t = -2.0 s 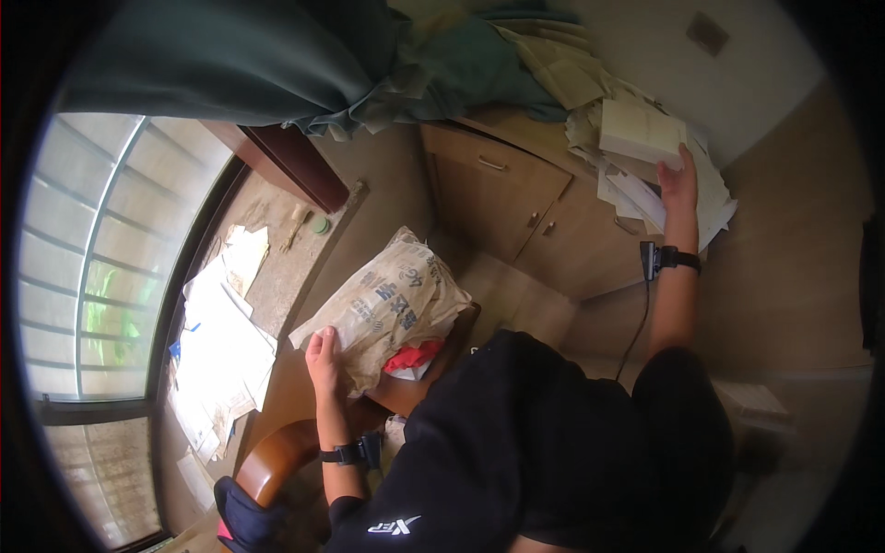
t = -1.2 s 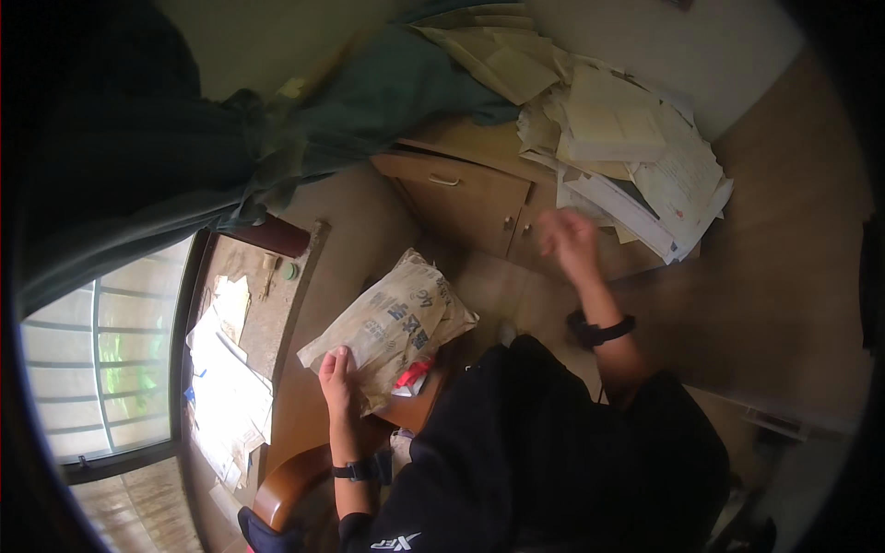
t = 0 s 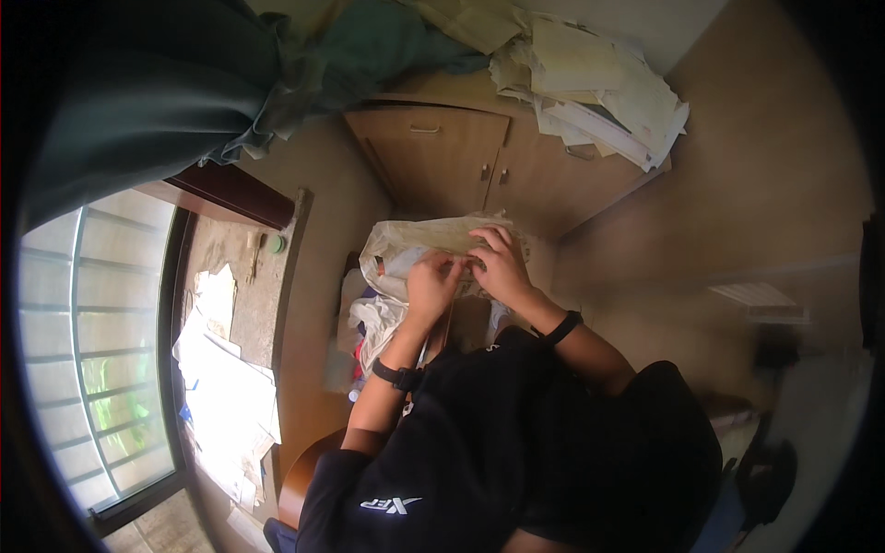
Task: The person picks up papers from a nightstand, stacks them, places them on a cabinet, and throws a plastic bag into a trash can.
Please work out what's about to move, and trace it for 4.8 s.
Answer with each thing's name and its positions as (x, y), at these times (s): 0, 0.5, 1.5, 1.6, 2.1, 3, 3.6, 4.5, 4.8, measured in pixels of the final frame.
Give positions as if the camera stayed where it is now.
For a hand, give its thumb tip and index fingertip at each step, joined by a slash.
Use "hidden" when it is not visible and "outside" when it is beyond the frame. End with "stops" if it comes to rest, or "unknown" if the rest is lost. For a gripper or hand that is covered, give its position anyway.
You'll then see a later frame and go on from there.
printed plastic bag: (431, 245) (500, 291) (731, 378) (733, 377) (776, 376) (793, 377) (805, 394) (809, 400) (813, 401)
left hand: (462, 258)/(451, 258) (470, 296)/(461, 300) (682, 383)/(690, 366) (687, 381)/(693, 365) (744, 380)/(739, 367) (786, 378)/(782, 369) (803, 384)/(802, 381) (809, 390)/(807, 386) (815, 399)/(815, 389)
right hand: (476, 259)/(474, 252) (559, 303)/(562, 300) (735, 414)/(736, 416) (738, 412)/(739, 413) (782, 401)/(781, 402) (803, 389)/(803, 392) (808, 416)/(807, 419) (809, 421)/(806, 425) (806, 426)/(802, 431)

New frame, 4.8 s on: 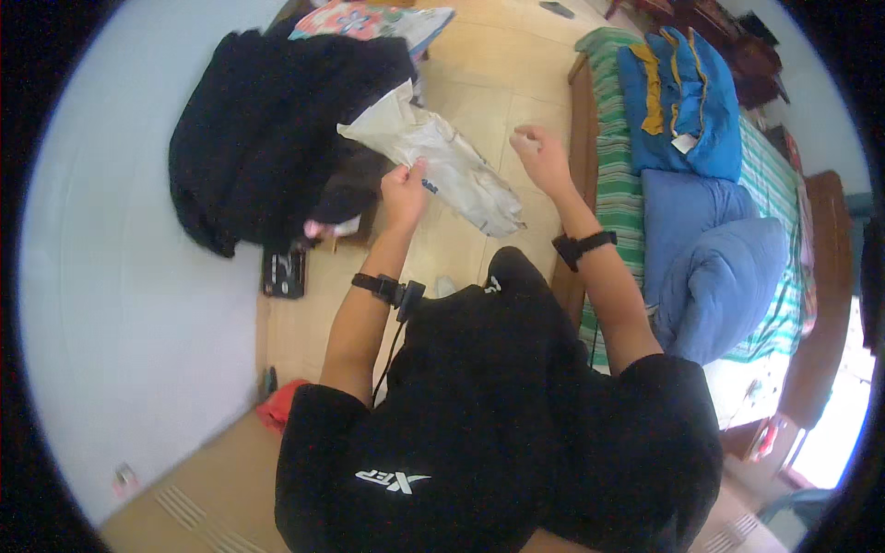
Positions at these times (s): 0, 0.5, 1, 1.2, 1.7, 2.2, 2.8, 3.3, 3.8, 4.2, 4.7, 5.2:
printed plastic bag: (436, 159) (474, 83) outside outside outside outside outside (731, 19) (752, 44) (729, 50) (718, 70) (698, 63)
left hand: (425, 155)/(414, 182) (461, 87)/(456, 101) outside outside outside outside outside (726, 19)/(721, 19) (747, 47)/(746, 49) (728, 49)/(726, 48) (715, 72)/(716, 74) (699, 76)/(698, 75)
right hand: (514, 136)/(520, 127) (534, 103)/(541, 96) (537, 14)/(540, 12) outside outside outside outside (732, 22)/(729, 27) (760, 47)/(751, 49) (724, 63)/(719, 63) (689, 60)/(683, 57) (666, 46)/(661, 44)

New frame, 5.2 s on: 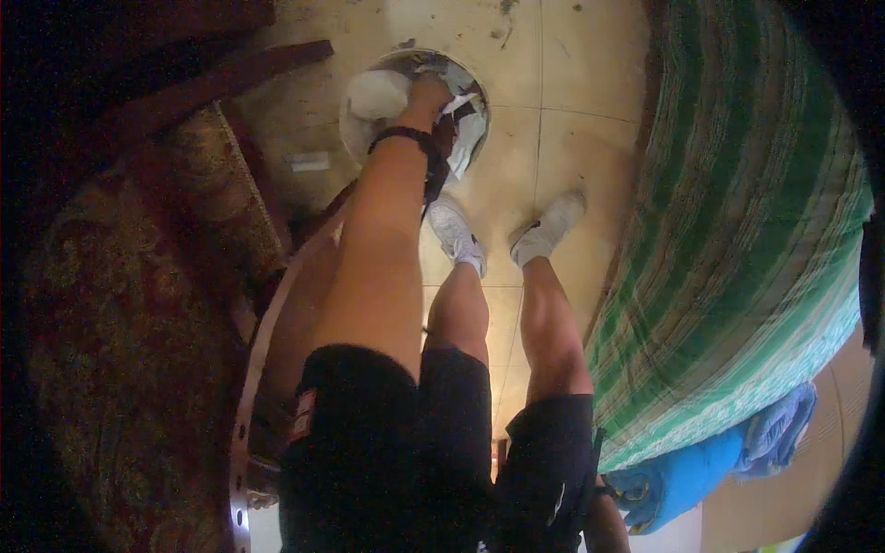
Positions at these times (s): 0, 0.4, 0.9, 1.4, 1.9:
left hand: (429, 87)/(419, 80) (424, 123)/(426, 119) (634, 455)/(634, 434) (568, 431)/(580, 418) (555, 419)/(559, 406)
right hand: (568, 427)/(563, 426) (577, 410)/(573, 407) (629, 520)/(624, 503) outside (452, 512)/(452, 503)

